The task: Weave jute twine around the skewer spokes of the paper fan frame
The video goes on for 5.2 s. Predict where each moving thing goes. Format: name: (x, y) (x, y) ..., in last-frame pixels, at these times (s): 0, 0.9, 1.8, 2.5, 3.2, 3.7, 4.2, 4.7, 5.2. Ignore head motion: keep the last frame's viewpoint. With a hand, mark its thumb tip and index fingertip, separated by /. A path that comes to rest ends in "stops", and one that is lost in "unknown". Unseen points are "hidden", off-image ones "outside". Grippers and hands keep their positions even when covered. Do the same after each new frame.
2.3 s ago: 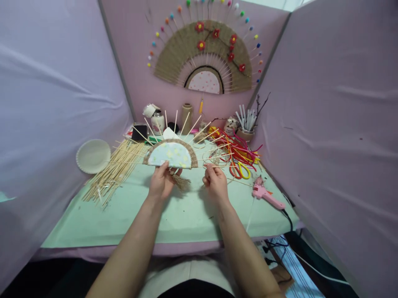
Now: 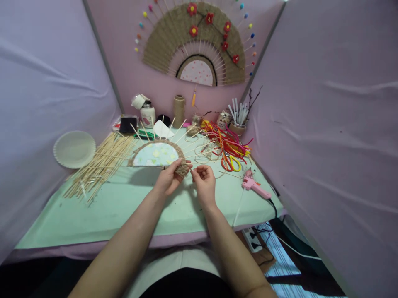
pink hot glue gun: (253, 185) (254, 184) (218, 182) (214, 184) (213, 184) (213, 184) (213, 184) (212, 184) (208, 185)
jute twine strand: (193, 171) (197, 179) stops
left hand: (182, 160)/(185, 160) (181, 158)/(178, 160) (181, 160)/(179, 164) stops
right hand: (192, 170)/(197, 169) (253, 186)/(255, 181) (215, 190)/(209, 186) (215, 191)/(205, 194) (215, 191)/(207, 197) (214, 191)/(207, 196) (214, 191)/(208, 195) (213, 191)/(209, 195) (209, 190)/(205, 195)

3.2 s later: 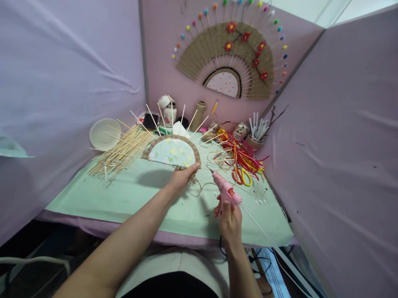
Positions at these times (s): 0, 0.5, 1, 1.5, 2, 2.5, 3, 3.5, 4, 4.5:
pink hot glue gun: (226, 191) (226, 191) (226, 191) (225, 191) (221, 191) (262, 198) stops
jute twine strand: (206, 184) (206, 184) (206, 184) (206, 184) (206, 184) (206, 184) (206, 184) (212, 180) (214, 177) (213, 175)
right hand: (226, 199)/(215, 203) (225, 198)/(216, 202) (225, 198)/(217, 201) (224, 198)/(218, 201) (220, 196)/(214, 201) (261, 202)/(263, 199) (224, 187)/(224, 176) (211, 179)/(210, 183) (215, 177)/(211, 180) (214, 176)/(211, 180)

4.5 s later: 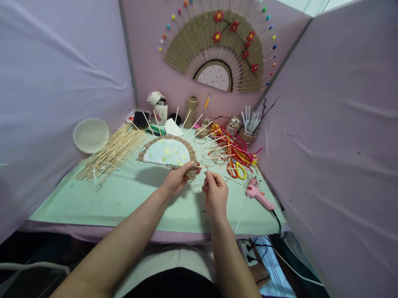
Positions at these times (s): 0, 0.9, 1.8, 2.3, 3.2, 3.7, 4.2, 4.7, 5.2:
jute twine strand: (207, 171) (210, 173) (208, 176) (208, 175) (206, 178) (205, 179) stops
left hand: (195, 162)/(197, 163) (197, 164)/(200, 166) (196, 162)/(197, 165) (195, 161)/(196, 164) (194, 160)/(191, 161) stops
right hand: (207, 172)/(205, 176) (209, 169)/(207, 177) (208, 172)/(209, 175) (210, 172)/(211, 174) (207, 171)/(206, 171) (205, 171)/(204, 173) (207, 171)/(206, 173) (206, 172)/(205, 174) (205, 175)/(206, 167)

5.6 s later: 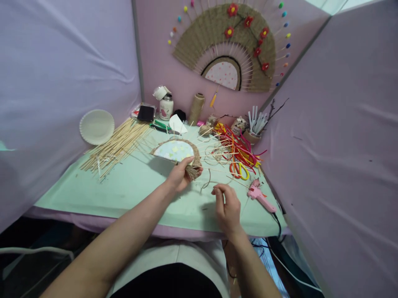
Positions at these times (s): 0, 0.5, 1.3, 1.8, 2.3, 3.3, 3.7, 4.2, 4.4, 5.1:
paper fan frame with skewer spokes: (175, 151) (183, 149) (184, 150) (180, 150) (181, 150) (184, 153) (190, 155) (188, 153) (193, 156) (196, 159)
jute twine strand: (209, 178) (212, 181) (217, 178) (215, 178) (214, 179) (215, 179) (213, 184) (216, 187) (216, 187) (213, 194)
left hand: (194, 158)/(196, 160) (199, 163)/(204, 165) (205, 166)/(206, 167) (201, 163)/(202, 164) (200, 162)/(202, 163) (197, 163)/(201, 165) (199, 166)/(204, 169) (200, 166)/(201, 166) (205, 171)/(204, 170) (208, 173)/(209, 173)
right hand: (218, 189)/(212, 192) (213, 184)/(211, 179) (216, 180)/(219, 177) (215, 181)/(220, 176) (208, 183)/(216, 177) (212, 181)/(210, 176) (211, 185)/(209, 184) (250, 205)/(248, 206) (240, 201)/(237, 196) (213, 197)/(211, 196)

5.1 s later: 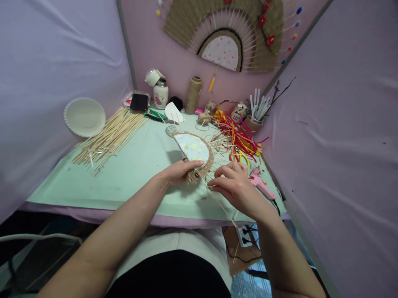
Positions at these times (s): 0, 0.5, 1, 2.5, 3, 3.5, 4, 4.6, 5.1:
paper fan frame with skewer spokes: (192, 148) (193, 148) (193, 148) (185, 144) (207, 137) (177, 136) (182, 140) (194, 146) (198, 145)
jute twine strand: (210, 185) (208, 184) (208, 182) (225, 169) (225, 169) (225, 169) (211, 173) (208, 179) (207, 180)
left hand: (205, 163)/(206, 163) (205, 159)/(206, 159) (205, 159)/(206, 159) (203, 162)/(202, 162) (212, 168)/(212, 161) (195, 147)/(203, 147) (199, 161)/(204, 160) (206, 174)/(205, 178) (207, 174)/(200, 179)
right hand: (211, 187)/(208, 186) (208, 185)/(208, 187) (208, 186)/(208, 187) (213, 154)/(209, 149) (230, 153)/(229, 147) (191, 170)/(197, 155) (216, 178)/(218, 170) (206, 187)/(204, 189) (204, 188)/(202, 192)

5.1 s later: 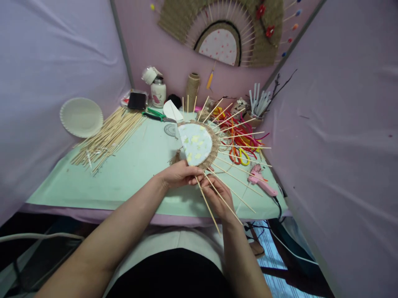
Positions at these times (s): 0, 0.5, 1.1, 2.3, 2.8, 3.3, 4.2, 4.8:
paper fan frame with skewer spokes: (196, 143) (189, 138) (165, 126) (161, 129) stops
pink hot glue gun: (261, 180) (261, 180) (261, 180) (260, 177) (272, 173) (212, 175) (205, 178) (204, 178)
jute twine strand: (206, 178) (205, 182) (210, 176) (189, 180) stops
left hand: (205, 172)/(199, 177) (202, 167)/(199, 169) (181, 153)/(184, 150) (179, 155)/(180, 154) (179, 152)/(181, 148) (180, 155)/(180, 145) (178, 149)/(175, 139) (177, 149)/(175, 142)
right hand: (203, 187)/(201, 190) (208, 180)/(202, 174) (212, 177)/(211, 177) (259, 181)/(264, 175) (267, 178)/(264, 175) (212, 184)/(204, 185) (206, 186)/(204, 194) (205, 185)/(202, 191)

